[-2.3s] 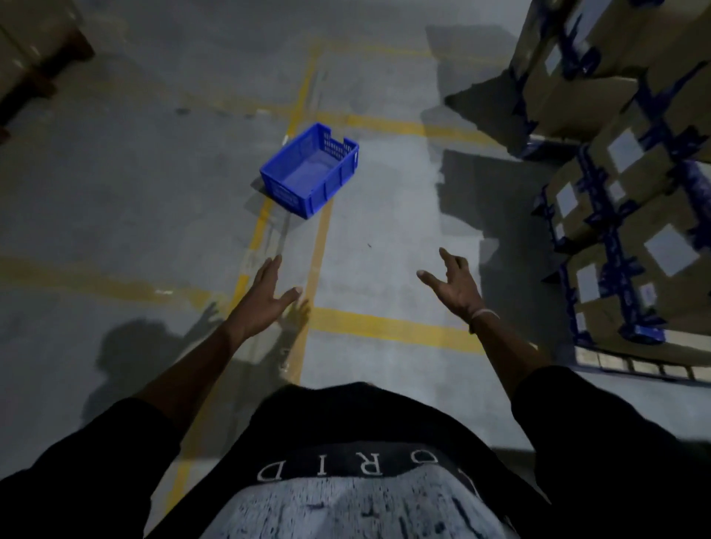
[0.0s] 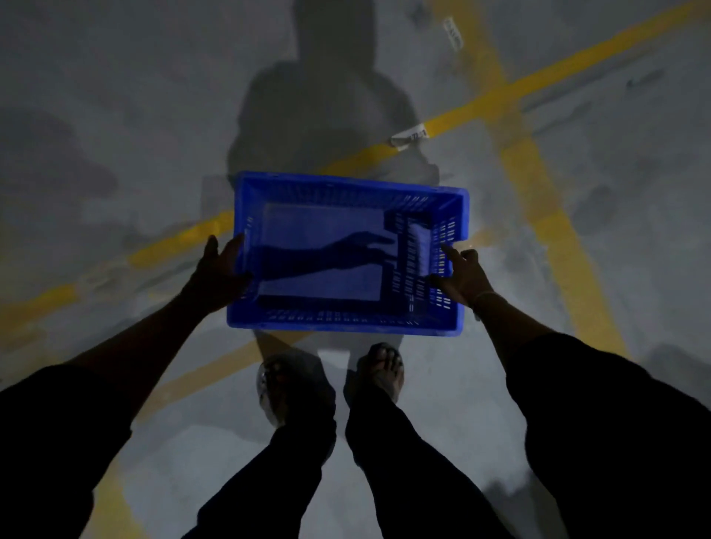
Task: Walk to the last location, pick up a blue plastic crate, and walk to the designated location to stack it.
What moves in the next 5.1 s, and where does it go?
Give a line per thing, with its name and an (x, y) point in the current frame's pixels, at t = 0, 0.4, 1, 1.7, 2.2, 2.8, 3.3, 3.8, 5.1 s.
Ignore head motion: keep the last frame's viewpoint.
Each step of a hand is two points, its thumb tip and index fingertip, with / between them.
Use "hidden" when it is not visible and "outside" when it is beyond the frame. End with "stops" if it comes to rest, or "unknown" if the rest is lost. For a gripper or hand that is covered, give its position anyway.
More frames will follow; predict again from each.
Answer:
blue plastic crate: (347, 253) (346, 251) (331, 239) hidden hidden hidden hidden hidden hidden
right hand: (428, 281)/(446, 248) (439, 270)/(442, 240) (463, 263)/(468, 203) unknown

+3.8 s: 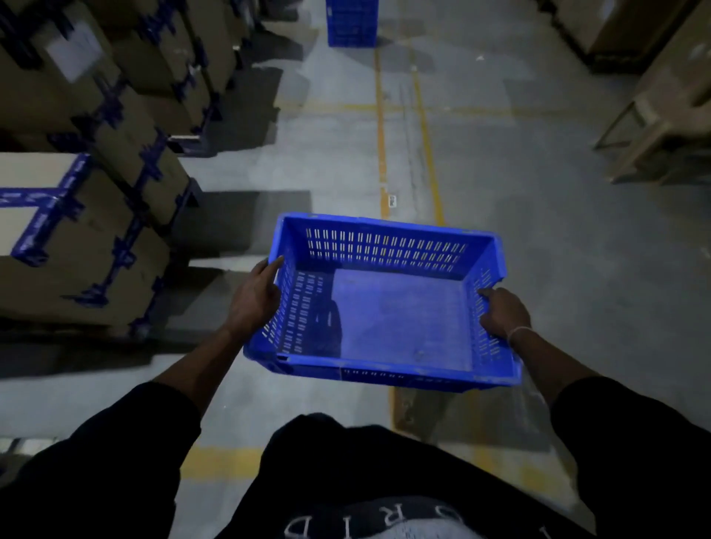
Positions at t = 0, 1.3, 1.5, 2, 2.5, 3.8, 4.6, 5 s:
blue plastic crate: (383, 304) (337, 64) (341, 42) (337, 6) outside outside outside outside
left hand: (280, 291)/(281, 258) (277, 55)/(277, 29) (283, 34)/(281, 14) outside outside outside outside outside
right hand: (485, 318)/(484, 292) (397, 75)/(398, 64) (398, 47)/(399, 38) (386, 10)/(388, 2) outside outside outside outside

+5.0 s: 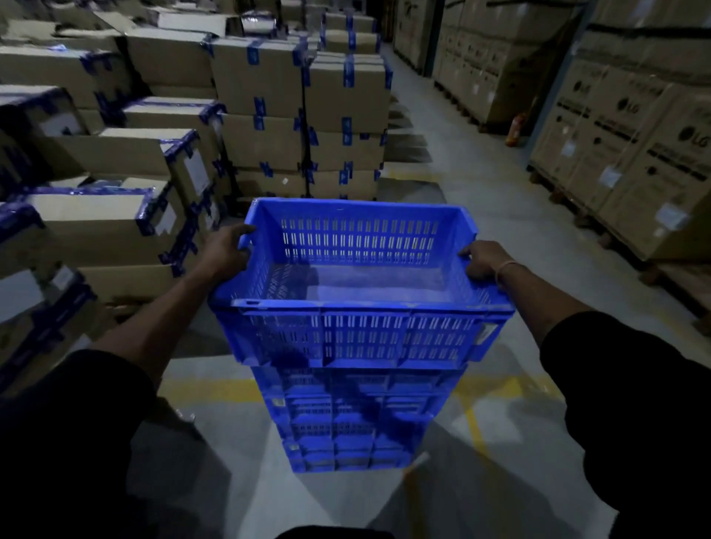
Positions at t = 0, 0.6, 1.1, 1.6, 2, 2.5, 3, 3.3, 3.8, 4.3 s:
blue plastic crate: (361, 284) (361, 268) (366, 272) (365, 272) (359, 273) (362, 273) (368, 271) (372, 274) (371, 273) (363, 271)
left hand: (247, 248)/(250, 227) (254, 238)/(256, 218) (272, 266)/(254, 226) (274, 263)/(249, 226) (419, 295)/(389, 283) (415, 304)/(389, 292) (423, 306)/(394, 292) (419, 306)/(390, 291) (371, 308)/(339, 287) (335, 310)/(297, 293)
right hand: (467, 270)/(462, 250) (460, 255)/(457, 238) (460, 270)/(468, 245) (463, 270)/(473, 264) (451, 265)/(492, 244) (489, 291)/(463, 293) (504, 276)/(477, 290) (469, 217)/(451, 229) (417, 261)/(430, 278) (329, 268)/(352, 276)

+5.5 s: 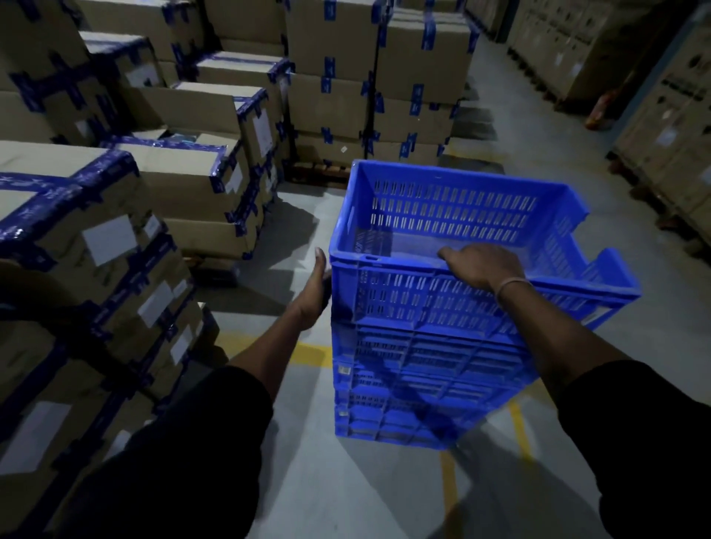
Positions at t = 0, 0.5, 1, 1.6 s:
left hand: (325, 245)/(354, 260) (410, 236)/(371, 204) (413, 241)/(374, 206) (416, 233)/(375, 203)
right hand: (440, 248)/(461, 269) (460, 252)/(470, 249) (565, 262)/(600, 237) (563, 262)/(598, 236)

